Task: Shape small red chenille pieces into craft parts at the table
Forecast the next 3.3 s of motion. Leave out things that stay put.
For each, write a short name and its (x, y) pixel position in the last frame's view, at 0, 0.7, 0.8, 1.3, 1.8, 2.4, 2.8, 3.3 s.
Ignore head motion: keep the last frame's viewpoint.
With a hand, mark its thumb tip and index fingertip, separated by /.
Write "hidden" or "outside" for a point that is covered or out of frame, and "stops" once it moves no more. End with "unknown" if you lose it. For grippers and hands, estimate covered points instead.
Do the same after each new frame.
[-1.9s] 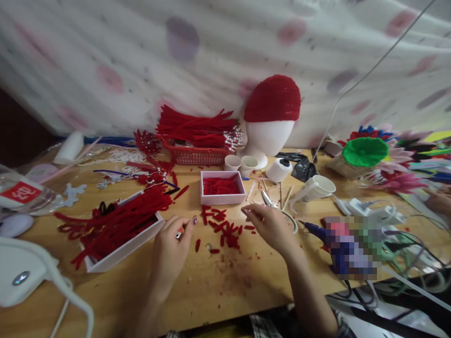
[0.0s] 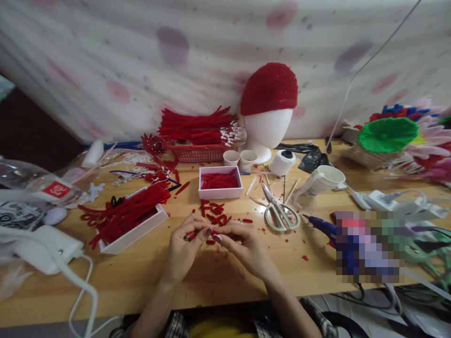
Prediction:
small red lighter: (189, 237) (190, 235) (190, 232) (173, 225) (169, 231) (186, 236) stops
short red chenille piece: hidden hidden hidden hidden hidden (199, 218) (207, 225) (212, 232)
left hand: (210, 228)/(211, 232) (209, 222)/(210, 233) (209, 221)/(210, 229) (189, 212)/(193, 215) (183, 219)/(189, 221) (203, 232)/(195, 204) (210, 233)/(204, 208) (208, 224)/(209, 229)
right hand: (215, 237)/(211, 238) (218, 236)/(220, 251) (218, 234)/(219, 246) (223, 185)/(217, 186) (222, 173)/(220, 174) (196, 218)/(200, 222) (207, 226)/(209, 226) (211, 236)/(211, 235)

